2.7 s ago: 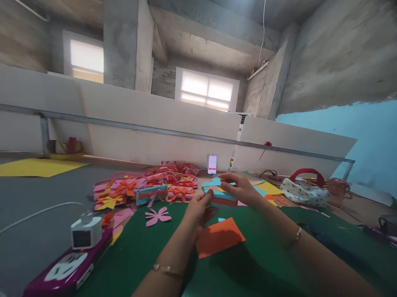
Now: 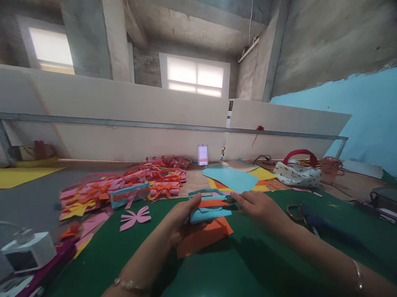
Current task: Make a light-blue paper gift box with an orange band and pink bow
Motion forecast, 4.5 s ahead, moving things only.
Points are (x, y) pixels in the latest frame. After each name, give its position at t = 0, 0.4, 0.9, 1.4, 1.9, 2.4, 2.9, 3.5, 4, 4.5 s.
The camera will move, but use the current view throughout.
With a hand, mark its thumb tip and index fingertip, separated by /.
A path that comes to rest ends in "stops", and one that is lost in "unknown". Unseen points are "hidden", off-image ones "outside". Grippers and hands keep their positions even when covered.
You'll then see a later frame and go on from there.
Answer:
small pink thread snips: (232, 204) (231, 205) (231, 211) (231, 212) stops
left hand: (204, 195)/(206, 204) (206, 195)/(207, 203) (206, 198)/(210, 208) (208, 199)/(213, 209) (209, 200)/(213, 211) (208, 200)/(213, 211) (208, 200)/(213, 212) (208, 199)/(211, 209) stops
right hand: (242, 205)/(231, 194) (241, 207)/(232, 195) (241, 210)/(229, 200) (238, 211)/(227, 203) stops

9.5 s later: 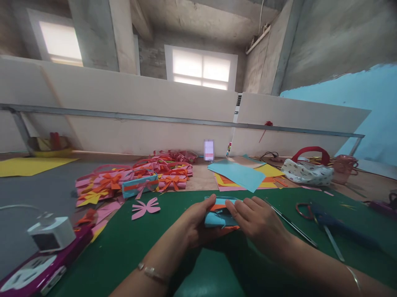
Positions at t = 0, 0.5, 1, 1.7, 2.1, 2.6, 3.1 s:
light-blue paper box with orange band: (222, 212) (222, 212) (226, 209) (216, 199) stops
small pink thread snips: (226, 213) (227, 215) (237, 197) (289, 209) stops
right hand: (235, 212)/(227, 204) (236, 213)/(228, 205) (248, 202)/(241, 190) (226, 182)/(220, 193) unknown

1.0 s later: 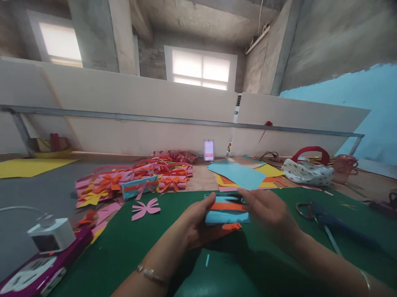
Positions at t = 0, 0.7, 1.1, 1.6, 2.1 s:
light-blue paper box with orange band: (226, 210) (216, 199) stops
small pink thread snips: (237, 197) (289, 209) stops
left hand: (218, 194)/(231, 202) (215, 191)/(213, 191) (217, 193)/(215, 193) (214, 191)/(210, 194) (211, 191)/(210, 195)
right hand: (248, 202)/(241, 190) (226, 182)/(220, 193) unknown

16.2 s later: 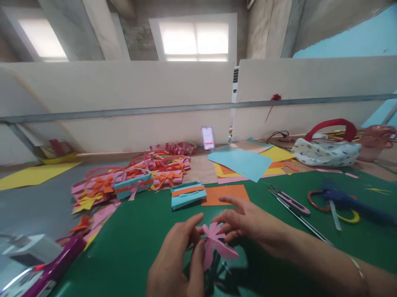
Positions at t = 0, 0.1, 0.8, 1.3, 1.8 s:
pink paper bow cutout: (215, 242) (219, 216) (228, 214) (229, 224) (228, 227)
right hand: (220, 216)/(219, 198) (223, 222)/(221, 194) (227, 205)/(224, 195) (227, 208)/(223, 204) (230, 210)/(223, 212)

